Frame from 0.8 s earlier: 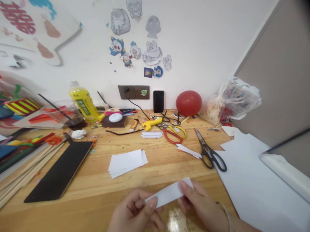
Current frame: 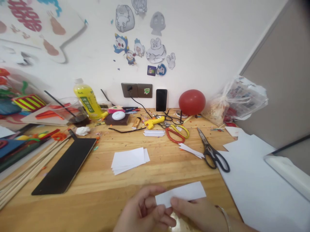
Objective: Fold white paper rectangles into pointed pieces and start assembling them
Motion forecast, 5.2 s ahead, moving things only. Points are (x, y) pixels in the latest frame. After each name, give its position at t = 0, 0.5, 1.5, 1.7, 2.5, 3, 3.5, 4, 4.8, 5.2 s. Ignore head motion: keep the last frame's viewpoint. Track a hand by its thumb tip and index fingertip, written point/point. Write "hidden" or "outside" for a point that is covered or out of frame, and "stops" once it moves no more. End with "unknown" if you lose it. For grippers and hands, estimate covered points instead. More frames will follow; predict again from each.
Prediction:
white paper rectangle: (181, 195) (167, 182) (167, 191) (156, 180) (160, 192) (160, 194) (162, 197) (161, 195) (162, 191) (162, 191)
left hand: (167, 205)/(163, 195) (158, 192)/(155, 188) (162, 198)/(168, 193) (162, 202)/(161, 208) (158, 210)/(165, 218) (164, 213)/(167, 219) (158, 214)/(165, 223) (158, 207)/(162, 216) (159, 202)/(161, 210) (160, 203)/(161, 210)
right hand: (170, 199)/(170, 213) (187, 169)/(186, 187) (175, 189)/(168, 192) (175, 194)/(167, 200) (173, 208)/(169, 212) (167, 206)/(168, 213) (168, 211)/(171, 215) (168, 208)/(168, 211) (170, 204)/(170, 209) (169, 203)/(169, 208)

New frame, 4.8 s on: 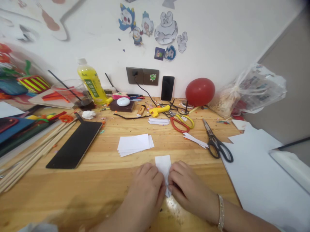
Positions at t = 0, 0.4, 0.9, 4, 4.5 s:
white paper rectangle: (165, 174) (165, 174) (164, 173) (164, 170) (151, 158)
left hand: (162, 182)/(163, 189) (162, 183)/(164, 189) (162, 182)/(163, 188) (162, 204)/(165, 194) (152, 185)/(153, 175)
right hand: (172, 185)/(171, 189) (171, 184)/(171, 188) (172, 183)/(171, 187) (177, 173)/(170, 171) (172, 183)/(164, 176)

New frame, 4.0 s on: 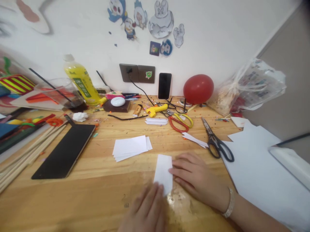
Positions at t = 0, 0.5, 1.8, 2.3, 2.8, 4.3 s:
white paper rectangle: (163, 174) (149, 161) (164, 182) (164, 182) (164, 180) (162, 177)
left hand: (162, 211)/(165, 199) (151, 192)/(151, 180) (166, 204)/(164, 202) (167, 200)/(163, 205) unknown
right hand: (177, 176)/(170, 174) (172, 188)/(164, 181) (171, 188)/(168, 191) (174, 191)/(172, 194) (175, 193)/(171, 195) (170, 187)/(172, 188)

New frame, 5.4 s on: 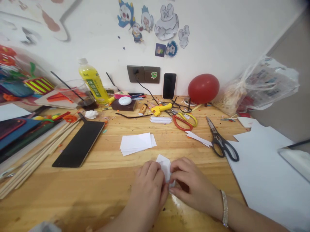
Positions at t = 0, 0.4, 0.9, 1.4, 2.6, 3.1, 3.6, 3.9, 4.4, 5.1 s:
white paper rectangle: (166, 171) (165, 171) (164, 171) (163, 172) (164, 160) (165, 163) (166, 165) (166, 164) stops
left hand: (162, 182)/(165, 184) (162, 180)/(162, 184) (165, 198)/(176, 196) (164, 207)/(172, 197) (153, 185)/(158, 173) (157, 168)/(160, 165) (157, 170)/(156, 176) (156, 169)/(157, 175) (156, 165)/(157, 170) (155, 164)/(160, 166)
right hand: (171, 187)/(171, 187) (170, 192)/(171, 185) (171, 189)/(170, 185) (173, 181)/(172, 184) (182, 162)/(172, 154) (176, 166)/(173, 165) (175, 168)/(175, 171) (176, 167)/(176, 172) (178, 166)/(178, 170) (170, 169)/(166, 168)

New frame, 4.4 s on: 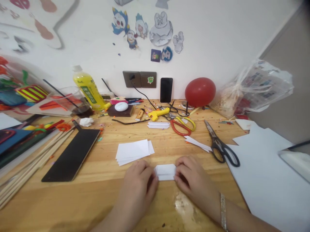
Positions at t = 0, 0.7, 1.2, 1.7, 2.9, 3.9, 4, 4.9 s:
white paper rectangle: (165, 172) (167, 171) (165, 172) (164, 171) (167, 177) stops
left hand: (154, 174)/(156, 180) (153, 173)/(159, 176) (150, 175)/(153, 174) (149, 174)/(150, 172) (165, 196)/(167, 186) (154, 178)/(157, 184) (153, 178)/(156, 184) (151, 182)/(154, 183)
right hand: (178, 174)/(178, 179) (170, 178)/(165, 177) (187, 179)/(174, 180) (194, 178)/(180, 175) (179, 177)/(180, 181) (178, 179)/(179, 183) (179, 178)/(180, 183) (178, 176)/(171, 182)

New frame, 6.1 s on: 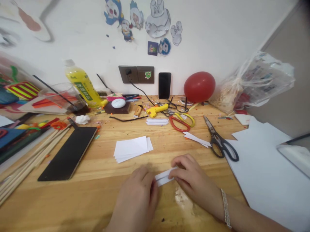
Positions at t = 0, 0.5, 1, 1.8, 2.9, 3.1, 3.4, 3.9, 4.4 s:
white paper rectangle: (164, 177) (165, 179) (164, 178) (165, 178) (163, 179) (164, 181) (165, 184) (170, 191) (169, 190)
left hand: (153, 180)/(156, 189) (153, 185)/(157, 191) (155, 192)/(169, 184) (157, 196)/(164, 193) (152, 179)/(156, 180) (152, 182)/(157, 183) (159, 184)/(160, 188) (164, 190)/(166, 204) (161, 193)/(157, 208)
right hand: (176, 173)/(169, 179) (176, 173)/(168, 179) (177, 174)/(174, 171) (179, 179)/(169, 180) (170, 174)/(172, 175) (171, 183)/(171, 178) (169, 181)/(172, 183) (167, 192)/(172, 198) (169, 189)/(178, 196)

